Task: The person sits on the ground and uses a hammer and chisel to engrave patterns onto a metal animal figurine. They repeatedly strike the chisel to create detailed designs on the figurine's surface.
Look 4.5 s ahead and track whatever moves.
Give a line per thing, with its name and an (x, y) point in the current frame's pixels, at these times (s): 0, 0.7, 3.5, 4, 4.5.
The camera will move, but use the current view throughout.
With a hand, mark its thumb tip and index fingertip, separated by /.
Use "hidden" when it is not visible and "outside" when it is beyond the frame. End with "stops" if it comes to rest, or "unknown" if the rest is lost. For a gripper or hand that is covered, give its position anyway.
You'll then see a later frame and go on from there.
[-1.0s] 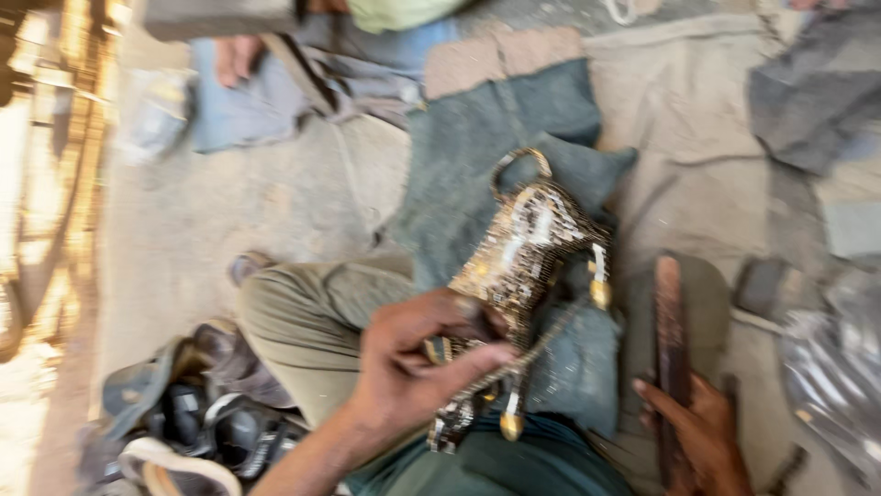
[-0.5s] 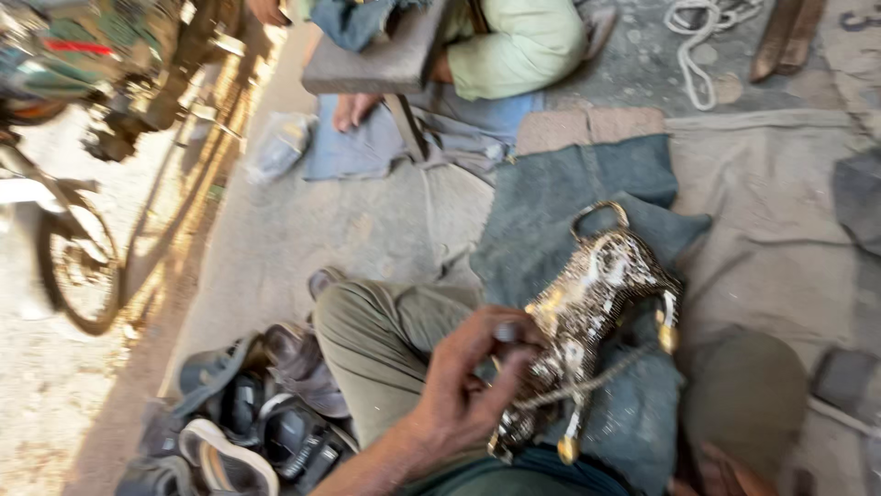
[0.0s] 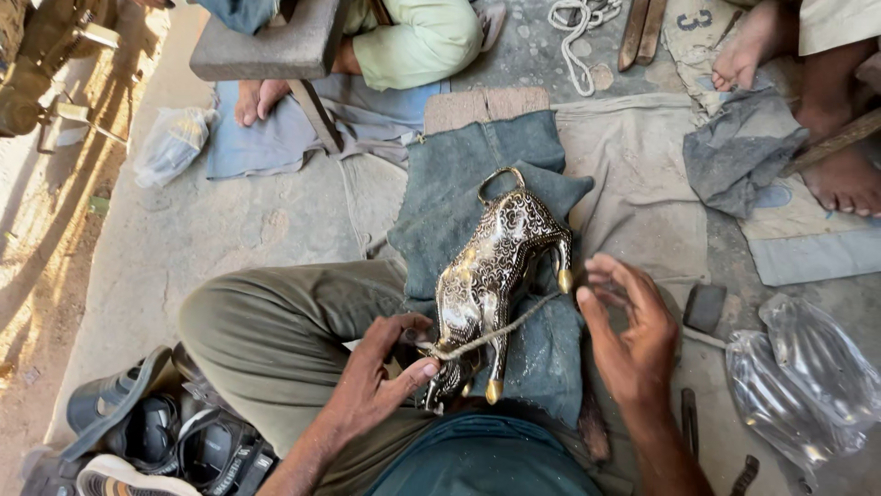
small metal chisel: (407, 347) (425, 415) hidden hidden hidden
thin rope loop: (496, 332) (508, 364) (519, 349) stops
left hand: (436, 365)/(422, 324) (460, 424)/(441, 410) (452, 393)/(459, 364) (447, 393)/(453, 367) (433, 383)/(432, 339)
right hand: (585, 290)/(601, 255) (563, 268)/(552, 252) (685, 134)/(709, 94) unknown

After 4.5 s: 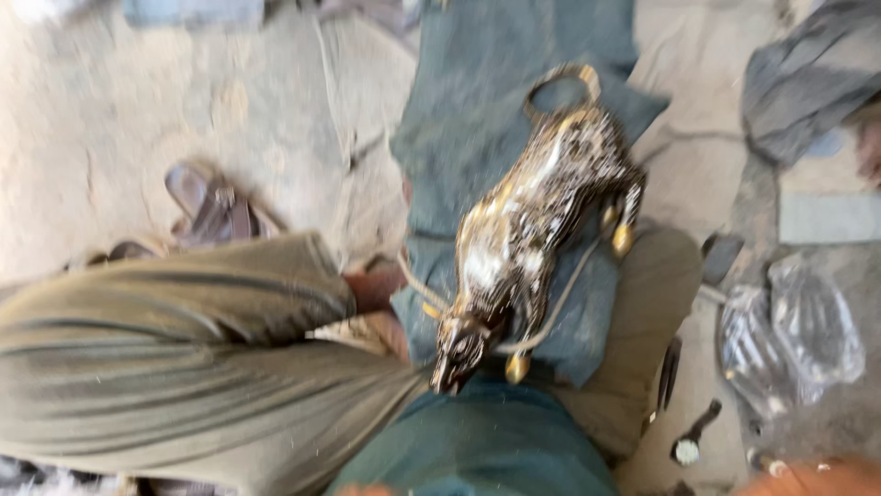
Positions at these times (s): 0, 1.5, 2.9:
engraved metal bull figurine: (530, 220) (476, 204) (476, 203)
left hand: (433, 330)/(434, 276) (454, 347)/(433, 275) (444, 337)/(426, 275)
right hand: (837, 366)/outside (534, 181)/(536, 167) (521, 188)/(532, 188)

